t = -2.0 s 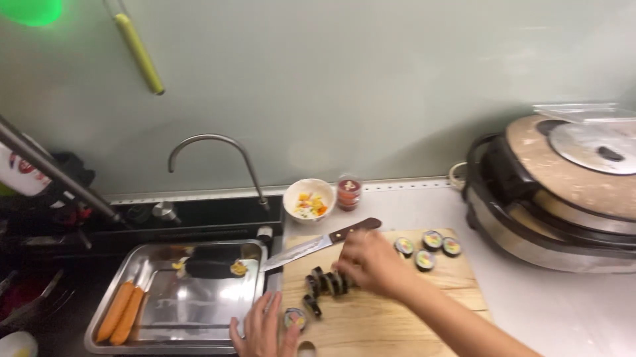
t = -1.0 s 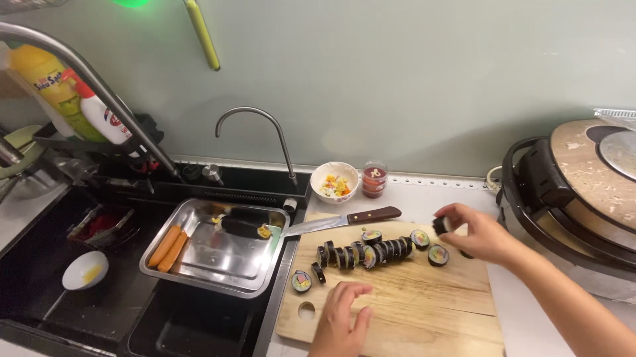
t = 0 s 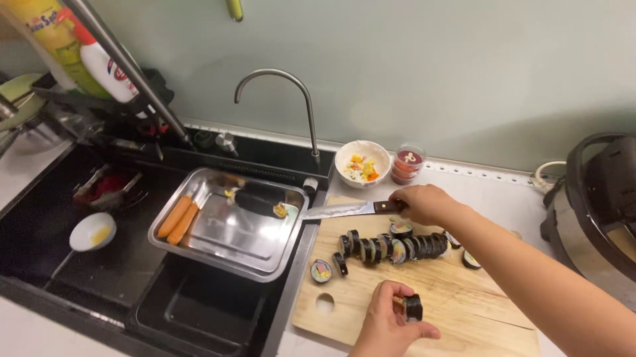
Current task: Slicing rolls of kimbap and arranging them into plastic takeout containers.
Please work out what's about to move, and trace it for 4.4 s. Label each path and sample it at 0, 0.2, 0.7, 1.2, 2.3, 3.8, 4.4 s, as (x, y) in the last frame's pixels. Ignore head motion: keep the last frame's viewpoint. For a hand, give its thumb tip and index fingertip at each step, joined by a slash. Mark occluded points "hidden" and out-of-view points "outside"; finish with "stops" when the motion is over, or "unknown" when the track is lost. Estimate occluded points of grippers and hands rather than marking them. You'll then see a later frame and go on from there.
kitchen knife with wooden handle: (366, 208) (370, 203) (494, 305) (503, 332) (481, 355) (462, 223) (434, 201)
thick kimbap piece: (412, 308) (433, 315) (440, 313) (436, 307) (426, 307) (359, 215) (355, 223)
left hand: (434, 330)/(410, 296) (440, 334)/(428, 304) (452, 326)/(432, 294) (455, 328)/(426, 295) (442, 323)/(415, 310) (370, 232)/(353, 206) (346, 235)/(349, 202)
right hand: (405, 215)/(392, 199) (409, 208)/(404, 198) (505, 340)/(514, 356) outside outside (491, 239)/(495, 224) (468, 212)/(460, 197)

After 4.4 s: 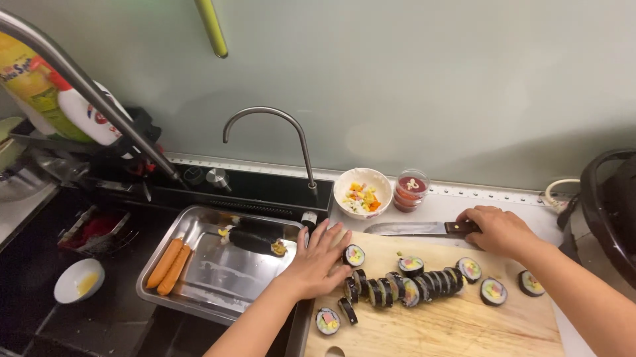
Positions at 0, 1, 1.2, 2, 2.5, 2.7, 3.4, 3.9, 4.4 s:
left hand: (345, 270)/(347, 233) (344, 257)/(327, 245) (352, 247)/(334, 242) (406, 192)/(398, 163) outside outside outside outside outside
right hand: (470, 239)/(461, 223) (388, 244)/(398, 246) (378, 240)/(390, 243) (610, 231)/(595, 210) outside outside outside outside outside

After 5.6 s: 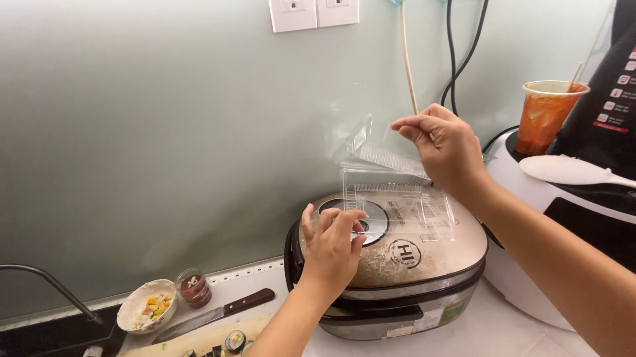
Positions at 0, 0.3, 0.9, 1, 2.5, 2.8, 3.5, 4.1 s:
clear plastic takeout container: (388, 149) (417, 120) outside outside outside stops
small cup of red sauce: (193, 285) (193, 285) (193, 285) (193, 285) (193, 285) (193, 285) (211, 301) outside
left hand: (359, 237)/(362, 216) (362, 247)/(368, 228) outside/(322, 348) outside outside outside outside outside
right hand: (405, 129)/(397, 128) (493, 85)/(477, 71) outside outside unknown

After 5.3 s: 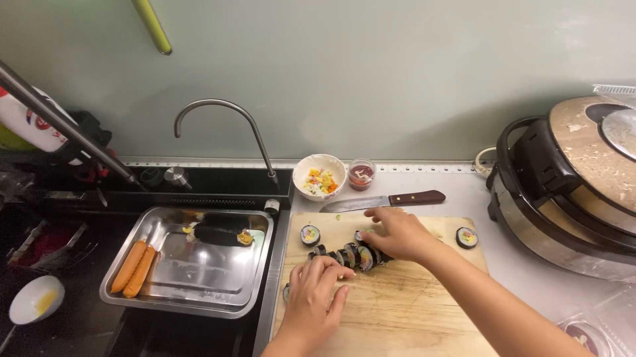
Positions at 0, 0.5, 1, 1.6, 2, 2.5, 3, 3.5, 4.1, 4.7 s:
kimbap slice: (362, 237) (359, 234) (417, 246) (443, 296) stops
kimbap slice: (433, 245) (433, 245) (433, 245) (433, 245) (433, 245) (468, 249) outside outside outside outside
kimbap slice: (412, 229) (412, 229) (412, 229) (412, 229) (412, 229) (412, 229) (412, 229) (412, 229) (408, 230) outside
left hand: (346, 289)/(348, 276) (353, 290)/(357, 274) (376, 295)/(381, 280) (422, 307)/(424, 289) (416, 298)/(420, 272) (452, 320)/(461, 294) outside outside (432, 330)/(433, 310) outside
right hand: (366, 234)/(370, 214) (355, 237)/(357, 215) (408, 258)/(412, 216) (446, 319)/(444, 276) (440, 273)/(442, 239) (464, 261)/(475, 242) outside outside/(599, 355) (414, 243)/(398, 219) outside

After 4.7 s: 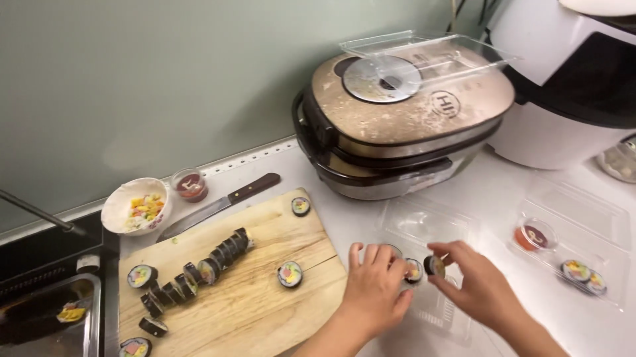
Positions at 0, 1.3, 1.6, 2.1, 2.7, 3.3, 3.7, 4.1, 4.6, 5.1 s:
kimbap slice: (289, 275) (289, 275) (289, 275) (289, 275) (289, 275) (290, 277) (291, 279) (372, 269) (445, 315) (453, 312)
kimbap slice: (434, 266) hidden (423, 273) (434, 276) stops
kimbap slice: (300, 206) (307, 207) (426, 239) (454, 283) stops
left hand: (409, 293)/(407, 274) (309, 302)/(305, 284) (365, 300)/(365, 280) (428, 292)/(421, 265) (434, 291)/(428, 262) (310, 282)/(306, 262) (271, 307)/(266, 290) (333, 300)/(331, 279) (448, 356)/(426, 310) (440, 349)/(425, 297)
right hand: (427, 278)/(425, 243) (314, 218)/(302, 206) (422, 256)/(415, 219) (453, 297)/(452, 262) (451, 298)/(462, 267) (366, 287)/(361, 249) (309, 278)/(273, 269) (374, 288)/(375, 242) (451, 327)/(453, 289) (449, 311)/(441, 288)

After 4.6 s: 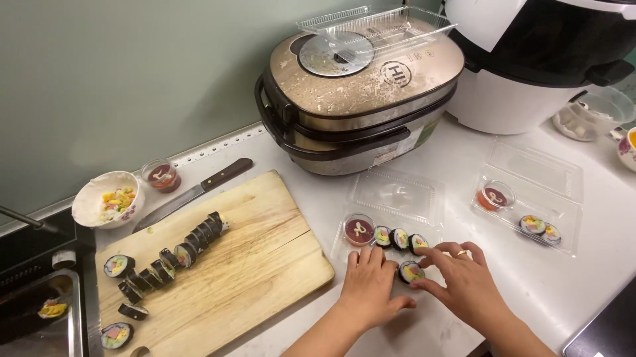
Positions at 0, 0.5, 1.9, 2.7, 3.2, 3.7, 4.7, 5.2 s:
kimbap slice: (184, 255) (184, 255) (228, 247) (397, 263) hidden hidden (401, 263) (401, 263)
kimbap slice: hidden hidden (199, 244) (199, 244) (199, 244) (194, 252) (389, 256) (383, 259)
left hand: (415, 308)/(394, 271) (407, 302)/(392, 257) (216, 278)/(207, 258) (390, 274)/(382, 253) (282, 271)/(281, 259) (205, 304)/(205, 293) (378, 262)/(371, 246) (374, 270)/(365, 250)
right hand: (416, 282)/(416, 247) (417, 270)/(409, 250) (241, 265)/(222, 210) (402, 278)/(412, 232) (302, 238)/(296, 220) (203, 257)/(154, 243) (383, 269)/(404, 232) (413, 271)/(417, 241)

